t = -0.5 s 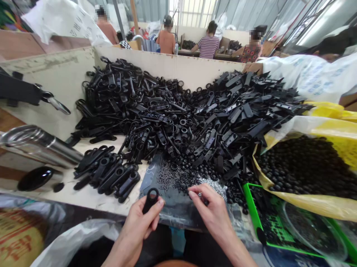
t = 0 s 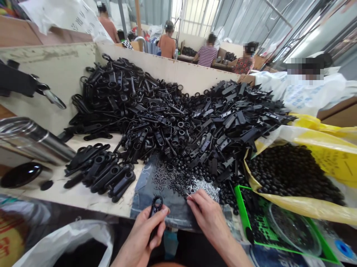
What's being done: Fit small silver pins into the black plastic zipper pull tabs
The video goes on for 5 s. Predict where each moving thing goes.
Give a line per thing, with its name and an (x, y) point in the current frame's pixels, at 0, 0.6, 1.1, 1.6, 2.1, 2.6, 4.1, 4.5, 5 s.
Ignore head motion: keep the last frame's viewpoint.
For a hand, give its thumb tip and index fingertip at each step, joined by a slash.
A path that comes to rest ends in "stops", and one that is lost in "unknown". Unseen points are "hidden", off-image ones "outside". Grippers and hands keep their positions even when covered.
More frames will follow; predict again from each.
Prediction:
black plastic pull tab with ring end: (156, 211) (156, 210) (158, 211) (159, 208) (159, 206) (163, 209) (163, 203) (159, 200) (159, 204)
thin metal pin tool: (189, 195) (177, 205) (185, 201) (187, 198) (187, 204) (186, 207) (172, 206) (170, 202) (165, 206)
left hand: (167, 205)/(167, 212) (168, 201)/(168, 211) (170, 202)/(169, 212) (175, 201)/(172, 212) (175, 201)/(171, 209) (177, 201)/(167, 214) (175, 199)/(171, 206) (165, 196)/(166, 199) (163, 202)/(167, 206)
right hand: (190, 199)/(187, 204) (179, 200)/(176, 205) (176, 200)/(172, 206) (176, 202)/(174, 210) (176, 202)/(174, 207) (179, 207)/(175, 208) (176, 202)/(168, 205) (182, 210)/(168, 202) (176, 214)/(164, 211)

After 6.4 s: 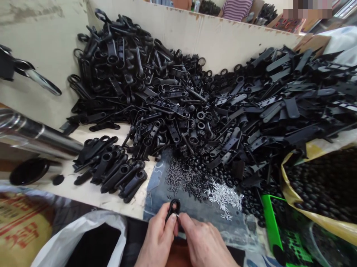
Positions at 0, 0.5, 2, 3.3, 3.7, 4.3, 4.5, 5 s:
black plastic pull tab with ring end: (173, 211) (171, 214) hidden hidden hidden (174, 196) (183, 205) (200, 217)
flat black plastic cover piece: hidden hidden hidden hidden hidden (187, 212) (189, 211) (204, 220)
right hand: (191, 235)/(180, 229) (189, 226)/(180, 227) (264, 175)/(248, 168) unknown

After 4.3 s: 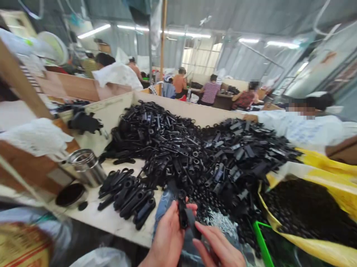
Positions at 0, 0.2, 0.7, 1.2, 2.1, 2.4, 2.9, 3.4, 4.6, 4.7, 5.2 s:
black plastic pull tab with ring end: (182, 211) (189, 216) (200, 225) (199, 227) (204, 232) (205, 233) (208, 234) (170, 224) (148, 208) (151, 208) (151, 211)
flat black plastic cover piece: (192, 224) (193, 223) (202, 227) (203, 233) (202, 235) (203, 237) (206, 237) (169, 226) (147, 208) (150, 208) (150, 214)
thin metal pin tool: hidden hidden hidden hidden hidden hidden hidden hidden (179, 168) (186, 168) (200, 224)
left hand: (177, 200)/(188, 200) (188, 206)/(198, 210) (206, 219)/(207, 218) (204, 224)/(197, 217) (206, 239)/(206, 233) (205, 240)/(204, 234) (205, 238)/(205, 234) (167, 231)/(170, 231) (150, 206)/(151, 190) (153, 205)/(151, 189) (187, 204)/(182, 204)
right hand: (199, 239)/(194, 223) (201, 242)/(195, 225) (211, 245)/(204, 228) (213, 236)/(208, 226) (209, 232)/(205, 231) (210, 233)/(205, 233) (208, 231)/(200, 230) (172, 210)/(175, 227) (184, 168)/(183, 173) (189, 168)/(188, 173) (197, 220)/(193, 225)

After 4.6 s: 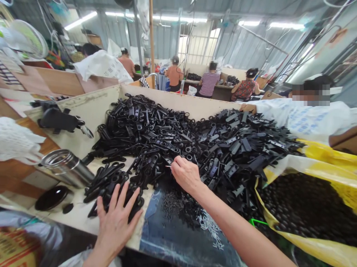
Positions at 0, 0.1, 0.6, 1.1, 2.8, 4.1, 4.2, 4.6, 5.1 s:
black plastic pull tab with ring end: hidden hidden (165, 220) (168, 226) (182, 262) (182, 254) (180, 252) (170, 253) (171, 257)
thin metal pin tool: (169, 166) (176, 165) (189, 225) hidden hidden hidden hidden hidden hidden
left hand: (138, 207)/(139, 190) (141, 206)/(139, 189) (174, 205)/(171, 204) (169, 209)/(174, 208) unknown
right hand: (174, 166)/(173, 171) (179, 166)/(178, 171) (185, 222)/(183, 226) (184, 203)/(185, 209) (199, 254)/(190, 257) (187, 250)/(183, 235) (184, 243)/(179, 236) (179, 239)/(172, 236) (177, 251)/(170, 242)

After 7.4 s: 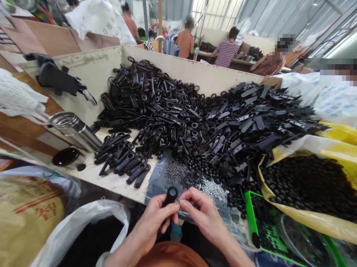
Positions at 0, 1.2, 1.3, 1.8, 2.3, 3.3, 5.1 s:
black plastic pull tab with ring end: (169, 201) (173, 202) (174, 204) (178, 208) (178, 208) (167, 205) hidden
thin metal pin tool: (192, 200) (194, 203) (194, 205) (196, 209) (193, 205) (182, 186) hidden
left hand: (181, 202)/(179, 209) (183, 195)/(180, 202) (184, 196)/(180, 203) (184, 210)/(187, 208) (183, 215)/(187, 216) (170, 203)/(171, 206) unknown
right hand: (180, 199)/(181, 208) (186, 201)/(182, 198) (186, 201)/(183, 199) (187, 203)/(184, 202) (186, 204)/(184, 204) (184, 188)/(180, 190) unknown

